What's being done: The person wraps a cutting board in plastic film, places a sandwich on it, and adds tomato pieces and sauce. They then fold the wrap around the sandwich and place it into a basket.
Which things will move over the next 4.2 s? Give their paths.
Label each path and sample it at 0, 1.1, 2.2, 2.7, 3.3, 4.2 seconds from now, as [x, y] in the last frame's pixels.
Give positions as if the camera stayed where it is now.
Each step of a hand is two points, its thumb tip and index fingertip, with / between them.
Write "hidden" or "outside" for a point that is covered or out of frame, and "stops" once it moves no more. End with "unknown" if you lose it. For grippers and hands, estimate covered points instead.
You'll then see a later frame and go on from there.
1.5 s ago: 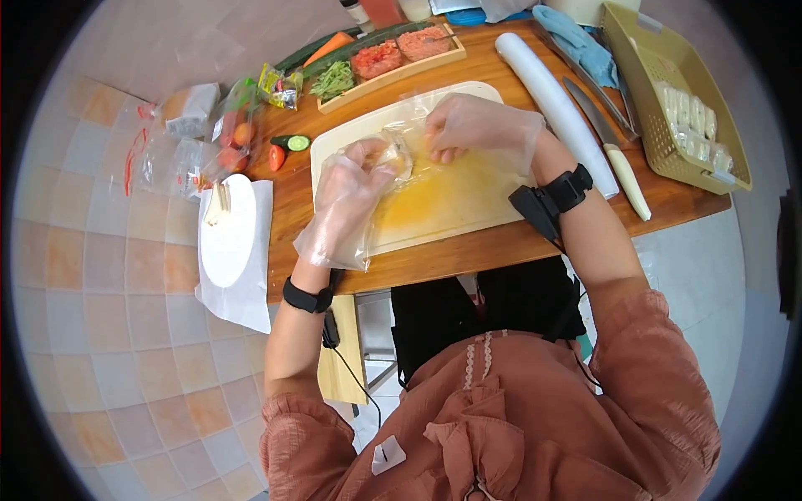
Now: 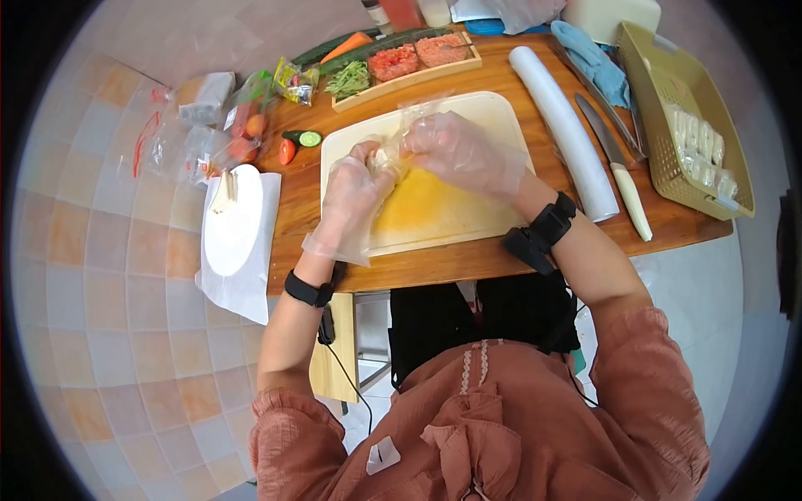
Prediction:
triangular white sandwich: [387, 158] [386, 163] [378, 155] [405, 176] [404, 184] [403, 186]
sheet of clear plastic film: [403, 133] [405, 137] [398, 130] [391, 200] [389, 213] [386, 216]
left hand: [391, 172]/[375, 148] [389, 186]/[379, 151] [379, 170]/[365, 139] [357, 200]/[348, 170] [365, 257]/[362, 256] [364, 267]/[351, 250]
right hand: [418, 160]/[408, 153] [429, 159]/[414, 163] [443, 130]/[426, 136] [428, 129]/[409, 133] [421, 162]/[403, 168] [420, 166]/[404, 169]

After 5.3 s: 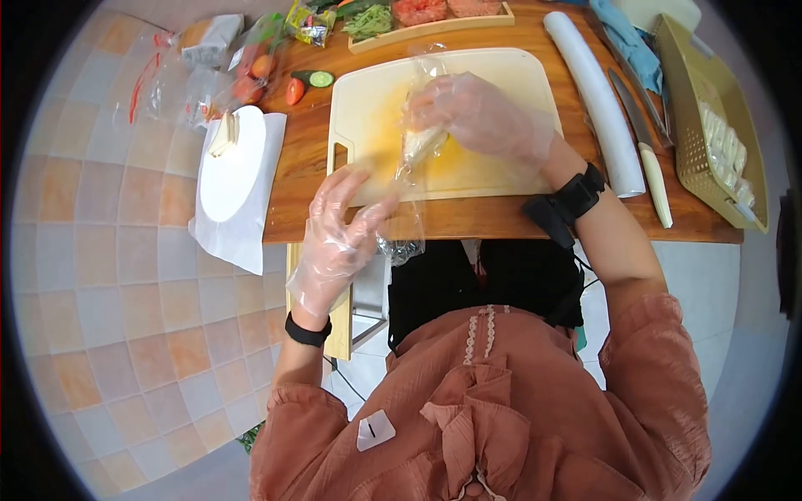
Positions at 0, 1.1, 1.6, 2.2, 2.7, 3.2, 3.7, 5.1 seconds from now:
sheet of clear plastic film: [411, 169] [418, 125] [414, 120] [416, 114] [416, 113] [416, 115] [418, 112] [420, 104]
left hand: [373, 223]/[391, 198] [398, 138]/[405, 134] [407, 124]/[407, 124] [405, 119]/[404, 122] [397, 108]/[398, 112] [397, 108]/[392, 109] [382, 131]/[376, 115] [444, 149]/[396, 111]
right hand: [446, 115]/[414, 122] [433, 110]/[413, 111] [428, 94]/[418, 85] [431, 114]/[427, 110] [428, 110]/[424, 104] [427, 116]/[424, 102] [424, 118]/[427, 104] [429, 104]/[426, 95]

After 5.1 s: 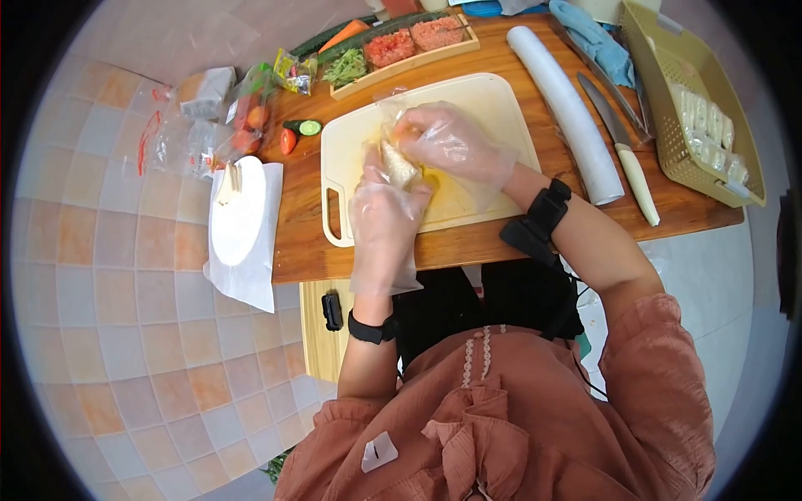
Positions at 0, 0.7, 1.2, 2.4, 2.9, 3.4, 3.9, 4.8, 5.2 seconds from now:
triangular white sandwich: [399, 167] [401, 174] [400, 175] [397, 172] [397, 174] [398, 175] [398, 169] [400, 168] [393, 184]
left hand: [423, 184]/[375, 154] [432, 198]/[378, 157] [403, 194]/[374, 155] [363, 207]/[375, 216] [360, 215]/[373, 221] [377, 220]/[383, 224] [372, 217]/[389, 195] [408, 197]/[391, 151] [394, 209]/[381, 170]
right hand: [401, 145]/[399, 136] [403, 150]/[400, 142] [401, 150]/[401, 143] [403, 151]/[401, 145] [403, 150]/[401, 145] [405, 149]/[401, 144] [411, 149]/[401, 146] [447, 96]/[439, 87] [456, 102]/[445, 89]

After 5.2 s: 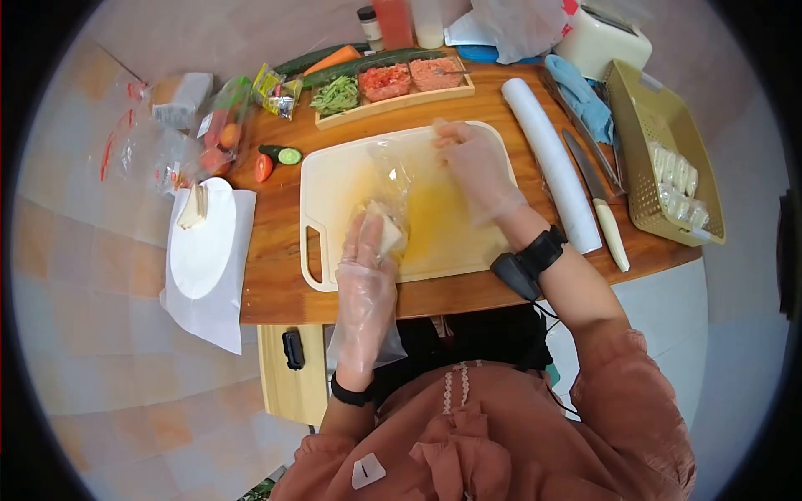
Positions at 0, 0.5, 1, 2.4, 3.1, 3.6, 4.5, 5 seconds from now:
left hand: [384, 257]/[375, 215] [388, 263]/[379, 221] [386, 264]/[378, 221] [367, 287]/[382, 288] [371, 286]/[385, 302] [376, 292]/[383, 305] [384, 298]/[387, 304] [381, 302]/[385, 307]
right hand: [447, 148]/[436, 133] [415, 135]/[394, 121] [394, 144]/[390, 143] stops

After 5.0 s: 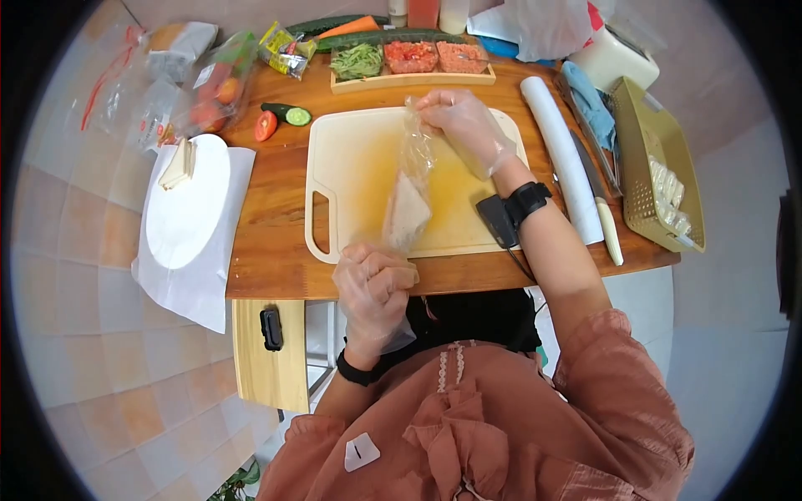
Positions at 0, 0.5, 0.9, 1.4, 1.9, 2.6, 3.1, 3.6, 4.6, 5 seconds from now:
sheet of clear plastic film: [414, 175] [417, 160] [419, 160] [424, 155] [424, 152] [422, 165] [421, 165] [415, 168] [404, 195] [408, 193]
left hand: [400, 276]/[408, 282] [428, 246]/[429, 208] [427, 237]/[418, 200] [419, 231]/[413, 197] [419, 233]/[414, 198] [416, 250]/[402, 206] [423, 247]/[407, 199] [428, 246]/[408, 200] [414, 248]/[383, 212] [410, 241]/[381, 208]
right hand: [422, 114]/[418, 115] [426, 111]/[423, 115] [444, 109]/[438, 107] [458, 103]/[450, 99] [469, 84]/[467, 94] [469, 104]/[453, 120] [455, 115]/[442, 120] [456, 117]/[442, 122] [437, 148]/[423, 154] [430, 164]/[416, 173]

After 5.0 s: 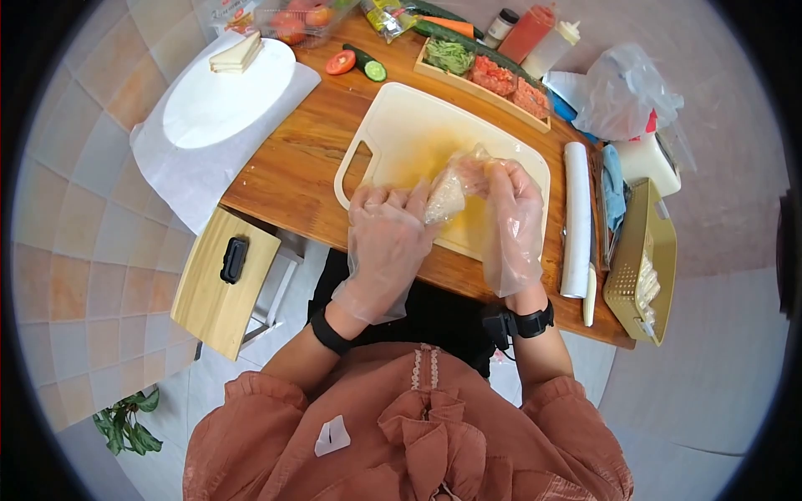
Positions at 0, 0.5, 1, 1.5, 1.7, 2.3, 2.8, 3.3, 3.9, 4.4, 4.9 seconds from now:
sheet of clear plastic film: [456, 182] [450, 186] [442, 185] [441, 187] [438, 189] [438, 193] [437, 196] [436, 196] [455, 197] [450, 198] [441, 199]
left hand: [433, 225]/[424, 184] [431, 223]/[426, 186] [430, 222]/[426, 186] [419, 219]/[419, 193] [410, 232]/[412, 197] [412, 227]/[400, 234] [402, 222]/[392, 225] [370, 217]/[368, 212] [412, 213]/[423, 193] [432, 169]/[422, 163] [425, 180]/[420, 175]
right hand: [491, 166]/[474, 168] [475, 182]/[462, 175] [451, 209]/[446, 193] [441, 223]/[440, 202] [440, 232]/[436, 202] [436, 251]/[432, 211] [444, 243]/[436, 203] [449, 232]/[442, 202] [481, 223]/[483, 192] [469, 250]/[464, 221] [457, 254]/[452, 236]

